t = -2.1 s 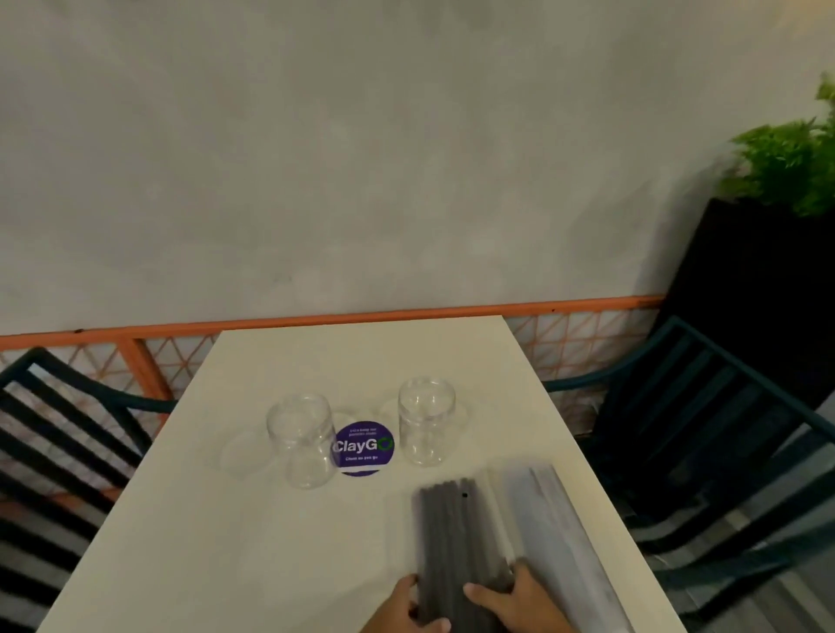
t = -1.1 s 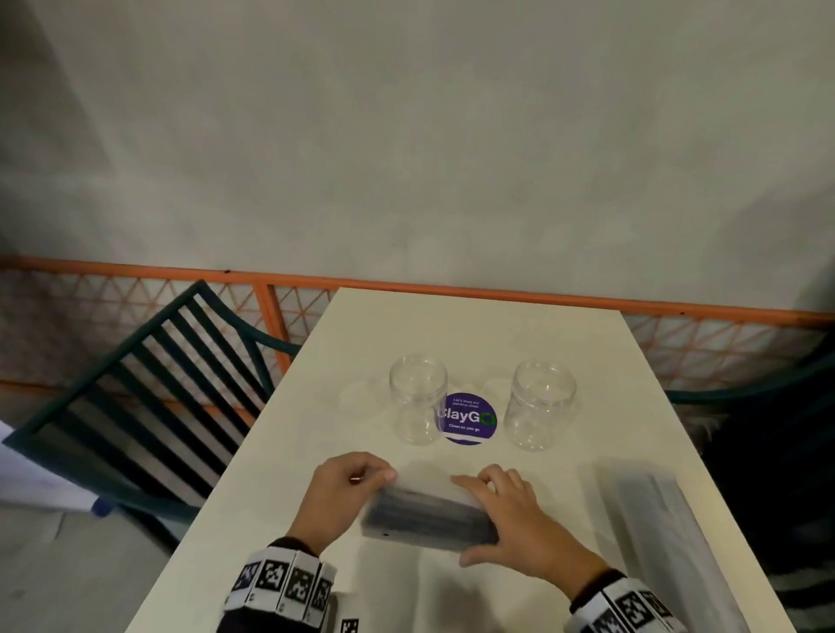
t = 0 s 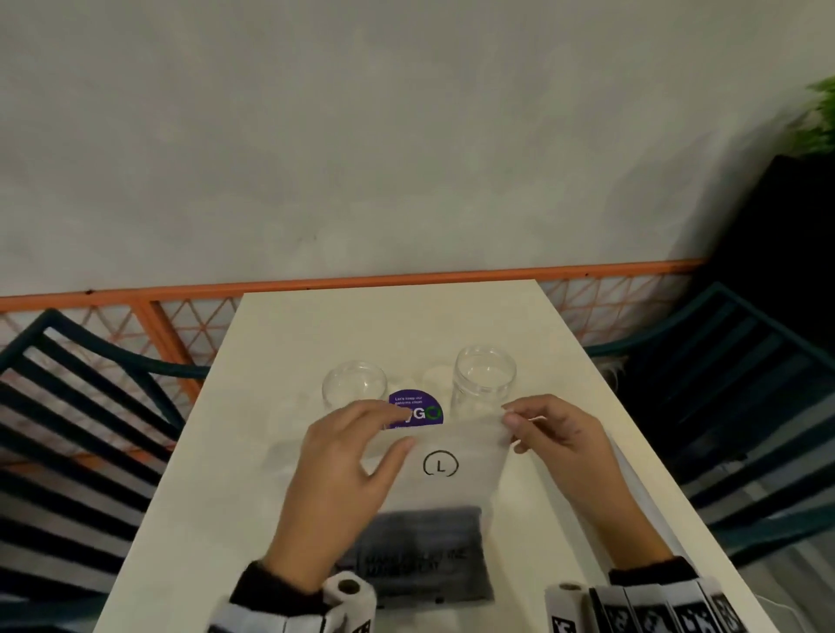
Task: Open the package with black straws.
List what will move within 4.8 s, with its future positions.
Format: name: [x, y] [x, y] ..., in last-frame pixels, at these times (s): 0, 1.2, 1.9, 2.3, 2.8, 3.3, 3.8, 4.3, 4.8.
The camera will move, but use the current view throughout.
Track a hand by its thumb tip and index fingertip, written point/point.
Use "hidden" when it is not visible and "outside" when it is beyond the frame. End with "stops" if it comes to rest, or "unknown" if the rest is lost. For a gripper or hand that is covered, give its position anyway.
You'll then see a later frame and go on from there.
frosted plastic bag with printed logo: [424, 509] [471, 488] [471, 493] [467, 491] [462, 500] [477, 488] [459, 489] [460, 505] [458, 508]
bundle of black straws: [424, 557] [478, 528] [477, 546] [474, 544] [466, 549] [478, 518] [461, 512] [464, 539] [461, 511]
left hand: [412, 440]/[410, 411] [386, 429]/[373, 441] [427, 464]/[425, 431] [427, 460]/[416, 432] [401, 460]/[410, 462] [405, 461]/[412, 458] [370, 467]/[361, 467] [401, 498]/[403, 478] [403, 504]/[379, 465]
right hand: [506, 420]/[502, 417] [548, 413]/[556, 415] [518, 435]/[517, 422] [515, 437]/[512, 433] [512, 444]/[509, 441] [556, 445]/[537, 435] [547, 445]/[537, 432] [541, 473]/[544, 461] [538, 472]/[546, 465]

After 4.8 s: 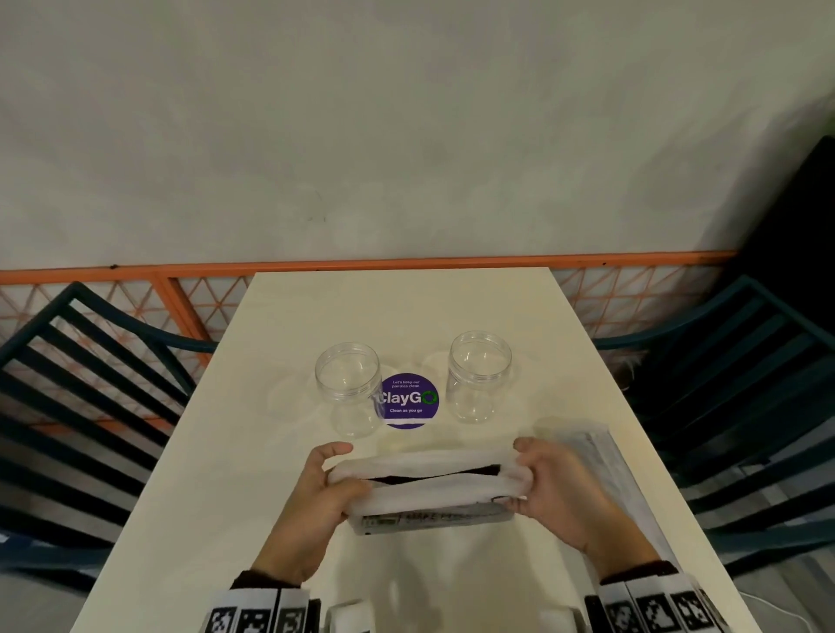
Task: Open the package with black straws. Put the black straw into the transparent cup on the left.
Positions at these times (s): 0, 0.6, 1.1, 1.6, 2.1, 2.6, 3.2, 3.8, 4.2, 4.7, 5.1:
frosted plastic bag with printed logo: [431, 492] [430, 493] [423, 487] [427, 488] [422, 487] [431, 485] [446, 504] [433, 501] [431, 505] [407, 495] [410, 479]
bundle of black straws: [433, 496] [430, 480] [423, 478] [430, 483] [422, 481] [431, 488] [446, 496] [430, 487] [430, 486] [402, 462] [430, 464]
left hand: [377, 485]/[359, 446] [359, 467]/[356, 473] [344, 483]/[347, 473] [373, 482]/[342, 459] [351, 471]/[358, 472] [339, 470]/[328, 473] [367, 495]/[338, 475] [361, 487]/[377, 469] [348, 487]/[375, 458] [374, 449]/[399, 418] [407, 448]/[413, 411]
right hand: [514, 463]/[524, 456] [497, 452]/[496, 462] [502, 480]/[516, 468] [509, 455]/[503, 450] [492, 469]/[486, 473] [528, 484]/[535, 475] [528, 489]/[546, 486] [490, 473]/[474, 463] [506, 470]/[480, 451] [394, 473]/[376, 438] [412, 465]/[403, 437]

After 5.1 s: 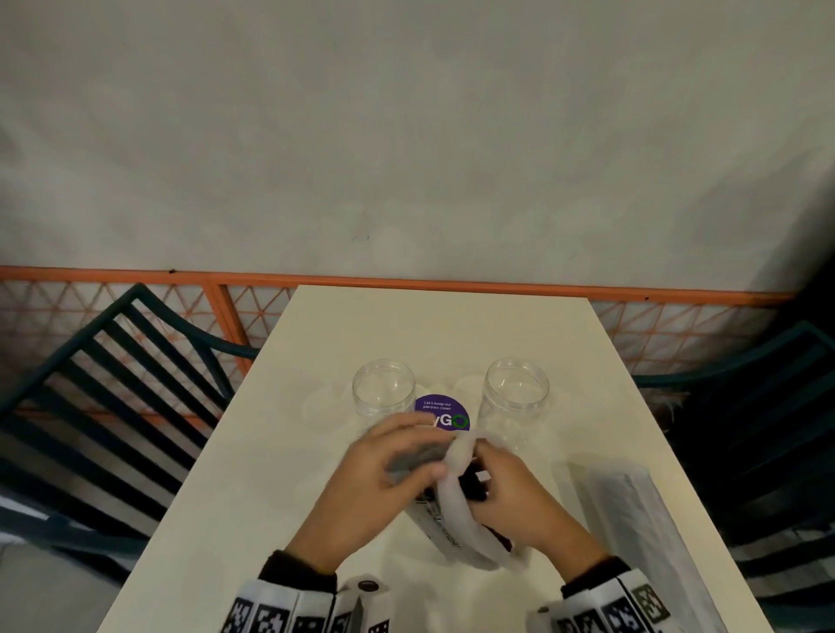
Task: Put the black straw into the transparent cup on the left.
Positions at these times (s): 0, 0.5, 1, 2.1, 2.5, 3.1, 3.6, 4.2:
frosted plastic bag with printed logo: [446, 502] [468, 503] [467, 497] [448, 502] [432, 500] [405, 506] [393, 513] [405, 519]
bundle of black straws: [467, 489] [474, 497] [497, 486] [492, 486] [483, 480] [458, 490] [448, 496] [449, 483]
left hand: [448, 471]/[454, 433] [405, 451]/[412, 453] [417, 477]/[416, 445] [404, 468]/[402, 468] [394, 460]/[396, 462] [383, 463]/[391, 469] [376, 471]/[380, 444] [375, 454]/[383, 464]
right hand: [448, 489]/[439, 459] [495, 504]/[489, 470] [489, 494]/[487, 456] [466, 501]/[479, 478] [460, 490]/[464, 471] [422, 516]/[460, 456] [407, 557]/[445, 475] [422, 545]/[447, 472]

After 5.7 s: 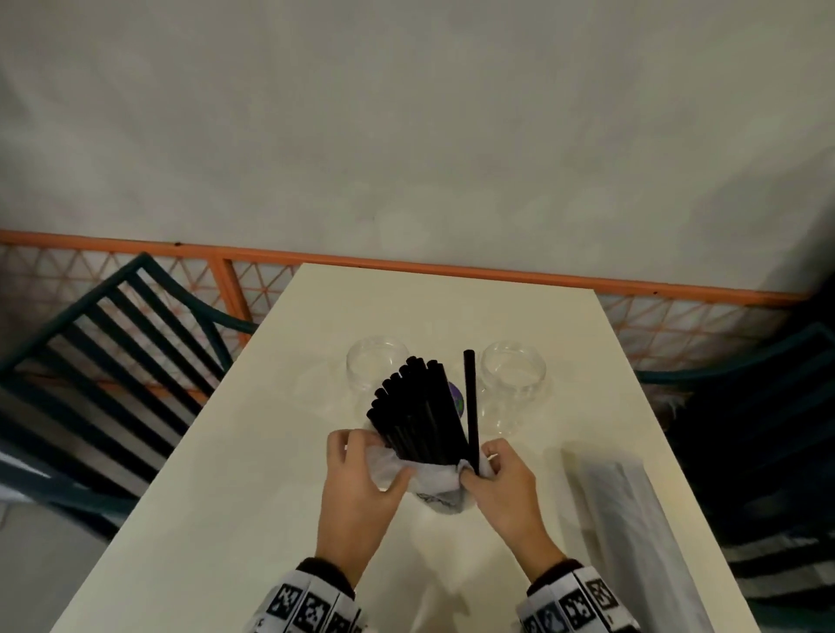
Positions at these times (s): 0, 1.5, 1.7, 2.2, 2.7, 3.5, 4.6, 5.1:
frosted plastic bag with printed logo: [431, 480] [437, 498] [438, 503] [468, 435] [445, 264] [379, 298] [327, 295] [327, 463]
bundle of black straws: [424, 418] [445, 443] [443, 464] [411, 408] [389, 305] [367, 321] [380, 362] [380, 362]
left hand: [409, 470]/[384, 444] [472, 399]/[433, 346] [452, 416]/[450, 414] [390, 369]/[394, 347] [406, 363]/[359, 297] [386, 371]/[350, 317] [283, 325]/[275, 329] [293, 487]/[292, 464]
right hand: [461, 464]/[478, 464] [440, 500]/[446, 446] [425, 519]/[451, 463] [467, 452]/[467, 399] [436, 295]/[424, 276] [399, 375]/[383, 365] [412, 322]/[419, 311] [377, 468]/[382, 426]

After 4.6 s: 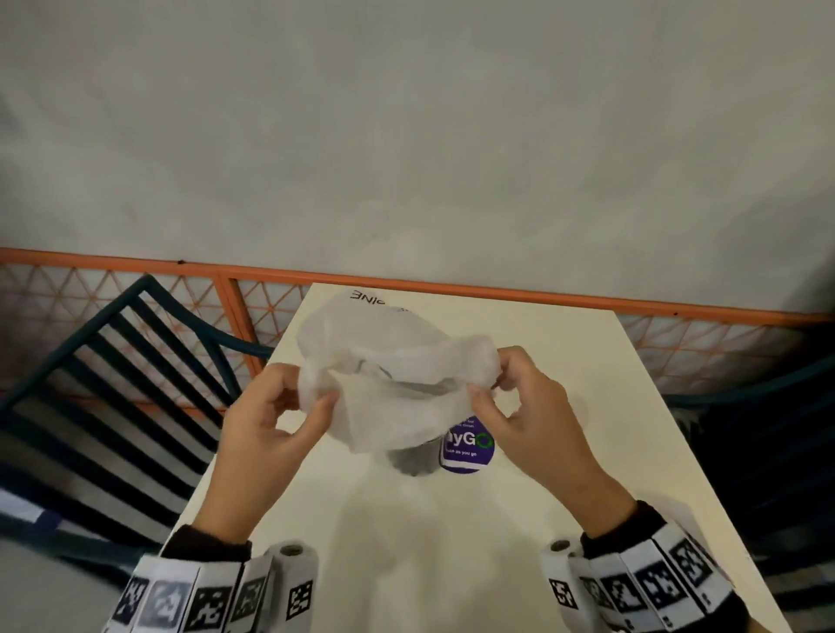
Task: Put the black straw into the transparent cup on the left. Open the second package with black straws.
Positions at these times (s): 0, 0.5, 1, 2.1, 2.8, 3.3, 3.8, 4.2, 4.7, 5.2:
frosted plastic bag with printed logo: [391, 372] outside outside outside outside outside stops
black-zippered bag of black straws: [678, 522] [678, 522] [678, 522] [678, 522] [678, 522] outside [650, 624] outside outside outside
left hand: [335, 399]/[324, 402] [344, 578]/[341, 549] outside outside outside [540, 597]/[547, 600] [514, 545]/[505, 544] [539, 544]/[543, 546] [558, 526]/[580, 525] [490, 483]/[508, 489]
right hand: [470, 385]/[479, 374] [435, 551]/[434, 496] [471, 583]/[478, 581] outside/[366, 597] [459, 596]/[445, 587] [658, 600]/[702, 593] outside/[593, 589] [606, 585]/[584, 540] [572, 530]/[566, 515] [701, 502]/[687, 498]

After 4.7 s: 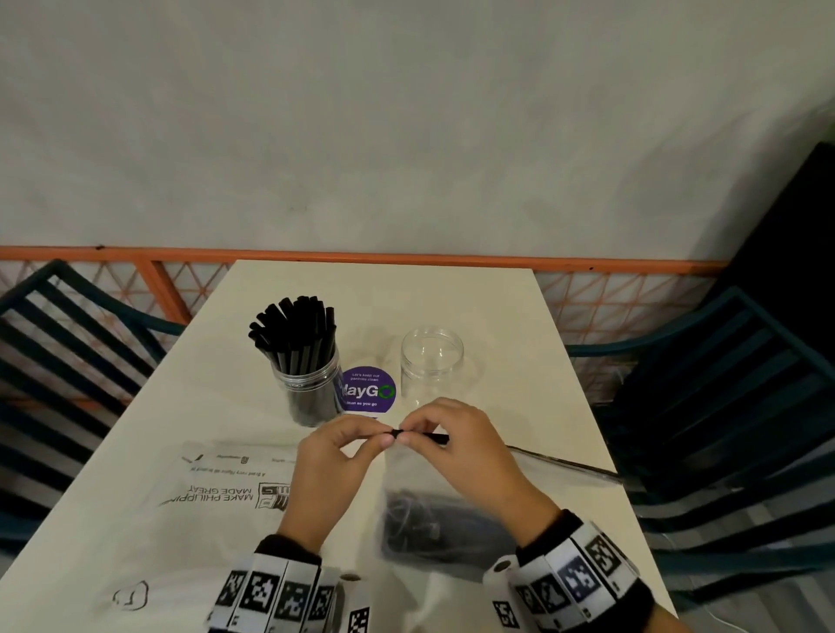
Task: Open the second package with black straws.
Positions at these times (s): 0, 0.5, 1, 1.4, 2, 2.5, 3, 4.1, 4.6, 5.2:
black-zippered bag of black straws: [450, 512] [436, 513] [458, 501] [459, 491] [452, 496] [454, 494] [454, 500] [449, 502] [453, 454] [438, 463]
left hand: [391, 439]/[397, 431] [325, 405]/[330, 405] [419, 408]/[422, 389] [371, 403]/[364, 425] [361, 422]/[375, 387] [393, 420]/[388, 397] [365, 424]/[383, 423] [381, 472]/[383, 437] [365, 417]/[379, 402] [358, 443]/[344, 425]
right hand: [395, 438]/[396, 428] [516, 406]/[512, 406] [529, 402]/[528, 402] [562, 396]/[564, 396] [557, 414]/[561, 414] [521, 408]/[519, 400] [525, 432]/[520, 401] [508, 433]/[495, 428] [552, 423]/[538, 399] [527, 443]/[514, 420]

